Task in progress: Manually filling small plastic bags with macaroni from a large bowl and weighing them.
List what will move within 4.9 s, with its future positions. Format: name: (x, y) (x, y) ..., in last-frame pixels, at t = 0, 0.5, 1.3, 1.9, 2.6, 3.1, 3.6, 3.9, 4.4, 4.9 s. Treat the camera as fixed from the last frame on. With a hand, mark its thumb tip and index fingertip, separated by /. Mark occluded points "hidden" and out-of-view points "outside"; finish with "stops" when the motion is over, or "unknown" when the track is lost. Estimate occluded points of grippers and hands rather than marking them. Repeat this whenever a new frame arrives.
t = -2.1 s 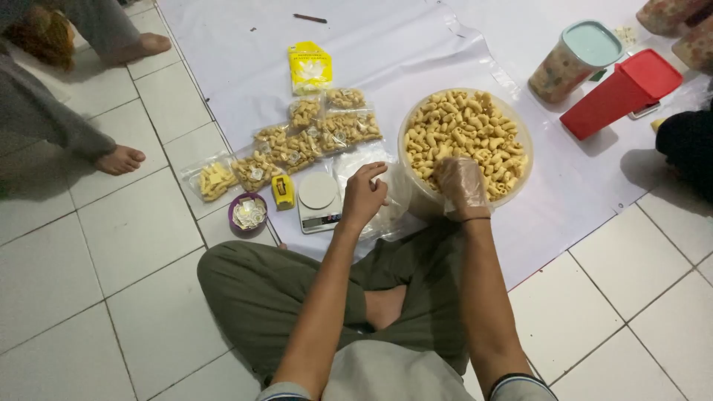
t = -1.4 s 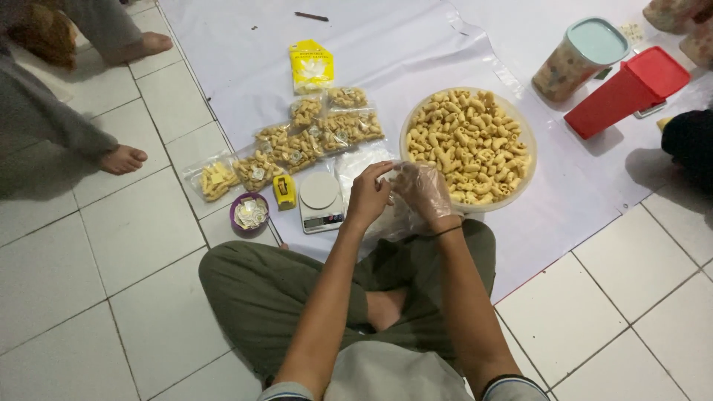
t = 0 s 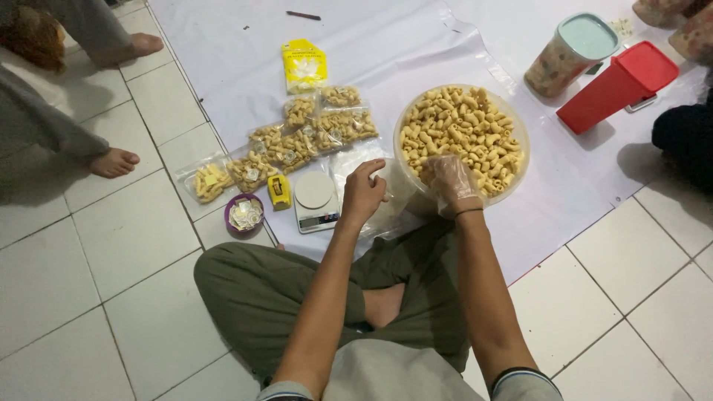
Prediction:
right hand: (426, 178)/(424, 175) (450, 150)/(440, 150) (386, 182)/(389, 171) (460, 124)/(470, 107) (437, 153)/(452, 145) (447, 150)/(448, 139) (407, 171)/(397, 145) (400, 177)/(392, 170) (427, 167)/(435, 145) (447, 162)/(441, 160)

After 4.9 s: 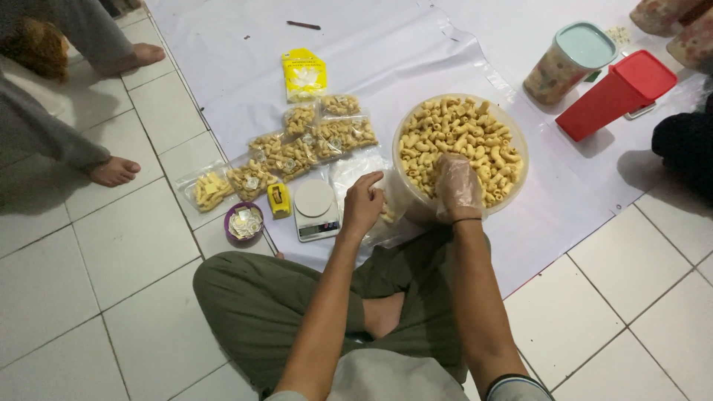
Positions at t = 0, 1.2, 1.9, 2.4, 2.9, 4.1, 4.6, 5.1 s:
right hand: (444, 172)/(438, 169) (388, 198)/(384, 183) (426, 173)/(438, 152) (457, 183)/(453, 179) (461, 166)/(457, 161) (388, 186)/(386, 183) (381, 182)/(380, 180) (437, 182)/(447, 173)

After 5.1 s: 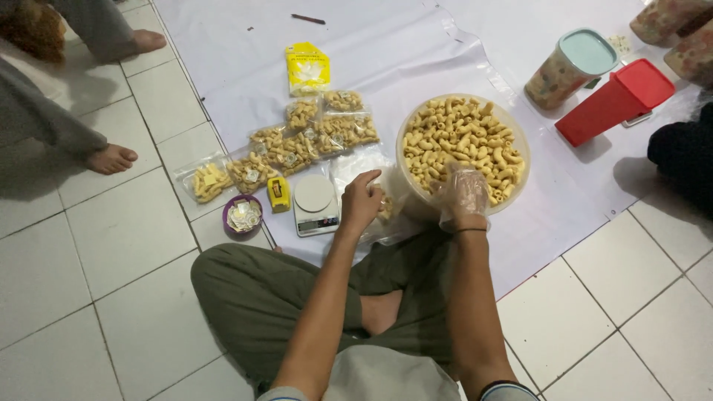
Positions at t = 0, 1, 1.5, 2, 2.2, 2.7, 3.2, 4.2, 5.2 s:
small clear plastic bag: (385, 205) (388, 208) (391, 208) (395, 205) (392, 206) (395, 202) (382, 192) (307, 199) (307, 199)
left hand: (376, 193)/(382, 173) (379, 196)/(385, 177) (382, 197)/(388, 177) (385, 193)/(393, 173) (381, 191)/(389, 172) (381, 192)/(387, 171) (366, 187)/(370, 169) (267, 203)/(267, 197) (276, 202)/(276, 193)
right hand: (441, 181)/(451, 172) (445, 184)/(451, 180) (456, 176)/(454, 174) (388, 175)/(393, 168) (391, 187)/(392, 181) (398, 181)/(395, 168) (391, 209)/(387, 181) (332, 193)/(335, 192) (352, 194)/(366, 182)

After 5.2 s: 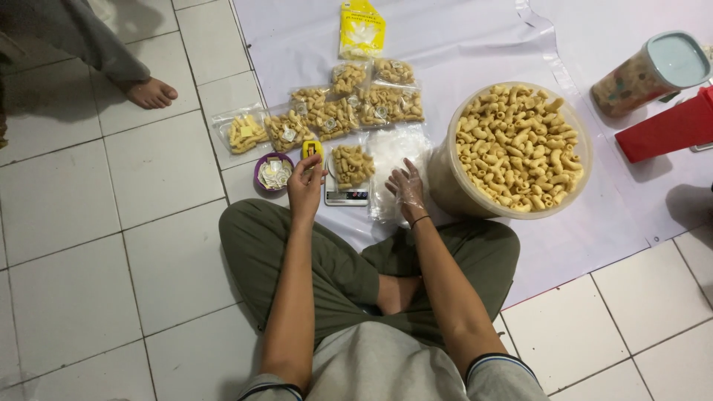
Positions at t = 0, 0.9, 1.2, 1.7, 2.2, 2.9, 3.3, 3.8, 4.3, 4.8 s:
small clear plastic bag: (351, 165) (397, 165) (410, 187) (411, 200) (414, 208) (413, 200) (414, 191) (411, 191) (384, 180) (345, 162)
left hand: (319, 166)/(320, 156) (397, 183)/(369, 146) (404, 147)/(404, 141) (407, 172)/(409, 168) (423, 183)/(427, 181) (409, 169)/(414, 168) (404, 167)/(409, 165) (401, 168)/(406, 166) (359, 155)/(353, 143) (321, 166)/(322, 156)
right hand: (393, 170)/(408, 159) (405, 146)/(402, 148) (413, 170)/(406, 169) (422, 186)/(423, 189) (419, 198)/(421, 200) (420, 190)/(424, 185) (465, 174)/(463, 156) (482, 157)/(491, 144) (394, 175)/(393, 178) (373, 162)/(375, 163)

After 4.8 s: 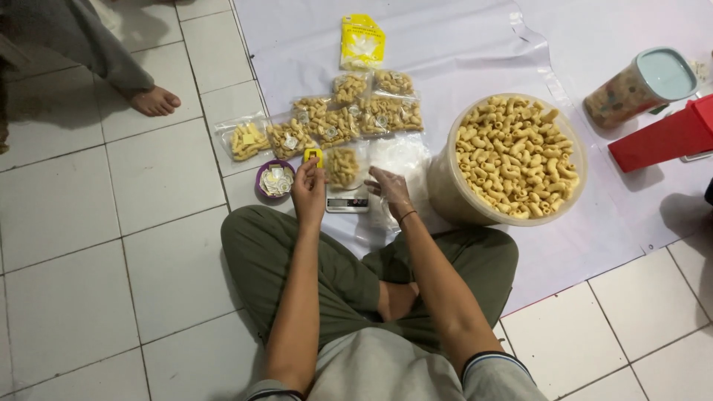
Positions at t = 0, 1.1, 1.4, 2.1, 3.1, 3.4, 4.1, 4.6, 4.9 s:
small clear plastic bag: (343, 166) (343, 166) (343, 166) (397, 184) (397, 185) (399, 184) (408, 187) (415, 190) (413, 191)
small purple bowl of sachets: (275, 179) (275, 179) (275, 179) (275, 179) (275, 179) (273, 174) (302, 192) (309, 191) (309, 191)
left hand: (319, 169)/(320, 160) (323, 169)/(324, 160) (324, 171)/(326, 162) (391, 191)/(380, 142) (315, 183)/(308, 179) (302, 192)/(296, 184) (319, 212)/(314, 199) (317, 203)/(316, 199) (314, 201)/(313, 196)
right hand: (370, 167)/(372, 168) (382, 191)/(389, 177) (367, 185)/(386, 174) (406, 155)/(391, 158) (413, 175)/(412, 174) (415, 176)/(414, 175) (425, 177)/(422, 179) (433, 180)/(431, 180) (429, 182)/(426, 184)

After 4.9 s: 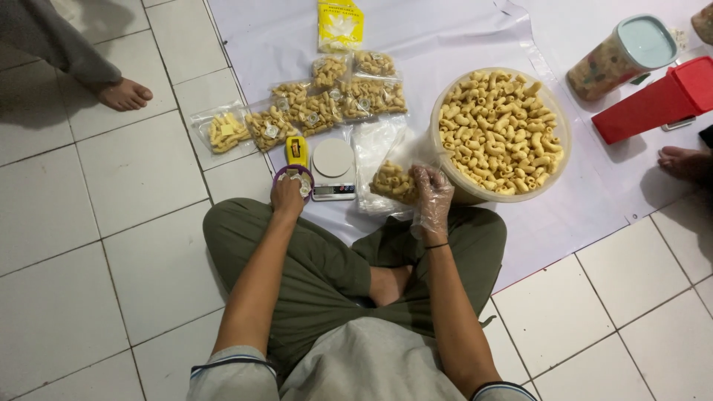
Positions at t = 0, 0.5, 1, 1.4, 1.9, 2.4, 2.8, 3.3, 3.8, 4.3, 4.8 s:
small white sachet: hidden hidden hidden hidden hidden hidden hidden (296, 177) (288, 178) (342, 157) (411, 139)
left hand: (300, 192)/(298, 187) (297, 193)/(299, 187) (296, 188)/(295, 180) (292, 190)/(290, 183) (294, 189)/(290, 186) (302, 183)/(303, 174) (307, 186)/(305, 176) (295, 180)/(294, 179) (289, 182)/(291, 179) (343, 164)/(340, 158) (410, 152)/(407, 142)

